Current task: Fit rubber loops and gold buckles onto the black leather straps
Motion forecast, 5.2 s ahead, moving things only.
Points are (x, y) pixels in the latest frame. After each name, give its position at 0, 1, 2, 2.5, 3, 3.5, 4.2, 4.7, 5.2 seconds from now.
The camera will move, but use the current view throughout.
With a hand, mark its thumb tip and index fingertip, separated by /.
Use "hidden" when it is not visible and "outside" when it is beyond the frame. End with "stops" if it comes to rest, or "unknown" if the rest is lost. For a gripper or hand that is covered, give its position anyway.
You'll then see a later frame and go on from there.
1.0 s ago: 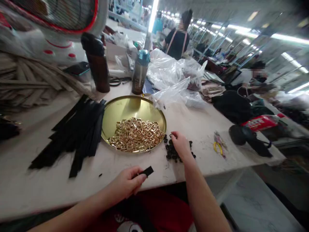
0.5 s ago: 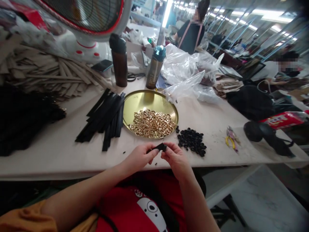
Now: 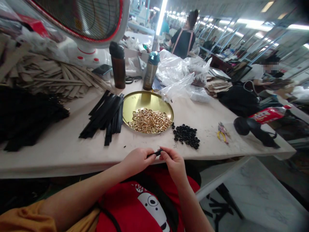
black leather strap with gold buckle: (154, 153) (157, 153) (157, 158) (155, 161) (154, 161) (154, 161) (153, 174) (153, 170) (155, 169)
black rubber loop: (159, 152) (162, 151) (161, 157) (159, 163) hidden hidden hidden hidden hidden
left hand: (156, 155)/(155, 161) (158, 153)/(157, 156) (157, 162)/(155, 165) (156, 161)/(151, 166) (156, 163)/(156, 161) (157, 165)/(157, 162) (154, 176)/(154, 177) (152, 176)/(157, 173) (156, 172)/(151, 177)
right hand: (162, 152)/(160, 148) (164, 152)/(163, 154) (164, 157)/(165, 158) (162, 162)/(161, 156) (160, 162)/(159, 164) (160, 158)/(160, 157) (156, 172)/(156, 174) (160, 167)/(159, 169) (160, 168)/(159, 169)

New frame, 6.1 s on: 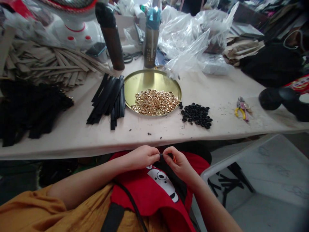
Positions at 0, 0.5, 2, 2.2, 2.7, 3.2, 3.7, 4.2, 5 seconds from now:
black leather strap with gold buckle: (161, 157) (158, 149) (162, 142) (160, 146) (159, 136) (157, 131) (154, 125) (144, 121) (144, 121)
black leather strap: hidden hidden hidden hidden hidden hidden hidden (108, 89) (156, 162)
left hand: (160, 157)/(157, 164) (158, 154)/(152, 159) (164, 144)/(156, 152) (163, 147)/(156, 153) (160, 140)/(156, 146) (157, 133)/(154, 139) (151, 122)/(147, 120) (113, 94)/(113, 94) (171, 154)/(175, 151)
right hand: (164, 157)/(163, 159) (163, 148)/(163, 151) (169, 138)/(164, 133) (165, 142)/(160, 135) (167, 134)/(163, 129) (163, 132)/(162, 132) (166, 123)/(170, 121) (172, 122)/(172, 122) unknown

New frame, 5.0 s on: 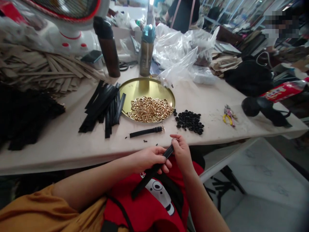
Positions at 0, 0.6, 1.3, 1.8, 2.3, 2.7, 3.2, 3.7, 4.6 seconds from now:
black leather strap: (153, 171) (154, 146) (152, 137) (149, 143) (150, 129) (153, 140) (151, 146) (152, 138) (155, 132)
black rubber loop: hidden hidden hidden (175, 111) (162, 127) (163, 137) (159, 143) hidden hidden
left hand: (168, 161)/(172, 158) (163, 137)/(166, 131) (158, 128)/(161, 129) (156, 130)/(160, 126) (154, 131)/(154, 137) (155, 141)/(153, 149) (154, 146)/(150, 153) (154, 138)/(154, 143) (158, 133)/(158, 139)

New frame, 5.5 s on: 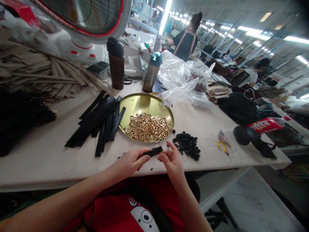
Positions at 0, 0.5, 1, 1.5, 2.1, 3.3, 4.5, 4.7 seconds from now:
black leather strap: (149, 154) (143, 145) (142, 153) (148, 164) (151, 168) (153, 175) (156, 166) (157, 162)
gold buckle: hidden (165, 133) (151, 156) (158, 168) (149, 169) (153, 178) (156, 161) (156, 159)
left hand: (150, 157)/(152, 153) (144, 147)/(144, 149) (149, 159)/(146, 161) (151, 171)/(148, 175) (151, 173)/(149, 177) (154, 179)/(151, 183) (161, 166)/(153, 170) (162, 164)/(159, 162)
right hand: (162, 152)/(166, 142) (164, 134)/(164, 136) (150, 165)/(150, 157) (161, 170)/(162, 158) (154, 171)/(154, 172) (158, 174)/(157, 174) (159, 168)/(159, 168) (169, 163)/(166, 161)

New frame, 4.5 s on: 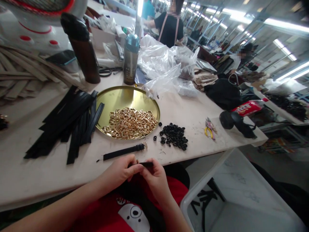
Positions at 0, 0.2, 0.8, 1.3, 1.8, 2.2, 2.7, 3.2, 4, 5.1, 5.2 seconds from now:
black leather strap: (138, 166) (139, 161) (131, 171) (133, 173) (133, 169) (131, 167) (132, 175) (129, 196) (130, 178) (132, 200) (132, 202)
gold buckle: (138, 160) (138, 157) hidden hidden hidden (132, 165) (132, 175) (133, 193) (144, 173) hidden hidden
black rubber loop: hidden hidden (177, 138) (146, 165) (139, 167) (137, 166) (137, 174) (134, 198) hidden hidden hidden
left hand: (143, 165)/(135, 170) (145, 162)/(143, 160) (138, 173)/(134, 179) (138, 174)/(139, 178) (136, 173)/(136, 176) (133, 167)/(134, 161) (134, 177)/(133, 171) (131, 196)/(127, 191) (131, 186)/(132, 183) (132, 202)/(135, 197) (131, 205)/(135, 199)
right hand: (141, 167)/(141, 167) (153, 160)/(149, 158) (176, 139)/(176, 138) (148, 166)/(149, 164) (141, 169)/(142, 164) (140, 169)/(139, 168) (148, 174)/(140, 175) (134, 199)/(132, 198) (138, 174)/(143, 172) (136, 203)/(134, 202) (135, 205)/(134, 205)

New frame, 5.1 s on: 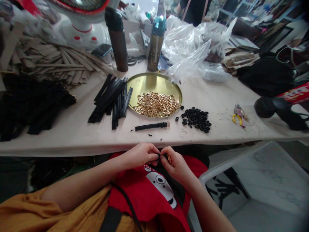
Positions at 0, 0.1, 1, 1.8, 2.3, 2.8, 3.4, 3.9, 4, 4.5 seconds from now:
black leather strap: (159, 157) (159, 157) (160, 149) (159, 150) (159, 155) (160, 152) (161, 146) (161, 146) (163, 149) (160, 153)
gold buckle: hidden hidden (172, 148) (172, 149) (173, 158) (172, 154) (173, 147) (174, 147) (175, 150) (173, 155)
left hand: (159, 157)/(160, 157) (158, 158)/(160, 158) (159, 150)/(159, 156) (159, 153)/(155, 159) (161, 160)/(154, 167) (160, 153)/(152, 163) (162, 148)/(157, 155) (161, 149)/(154, 158) (164, 151)/(157, 158) (161, 153)/(153, 163)
right hand: (162, 158)/(161, 157) (162, 159)/(161, 159) (164, 147)/(164, 148) (163, 147)/(164, 149) (163, 155)/(162, 154) (165, 150)/(160, 148) (166, 143)/(162, 142) (167, 144)/(162, 140) (169, 145)/(164, 140) (165, 149)/(160, 143)

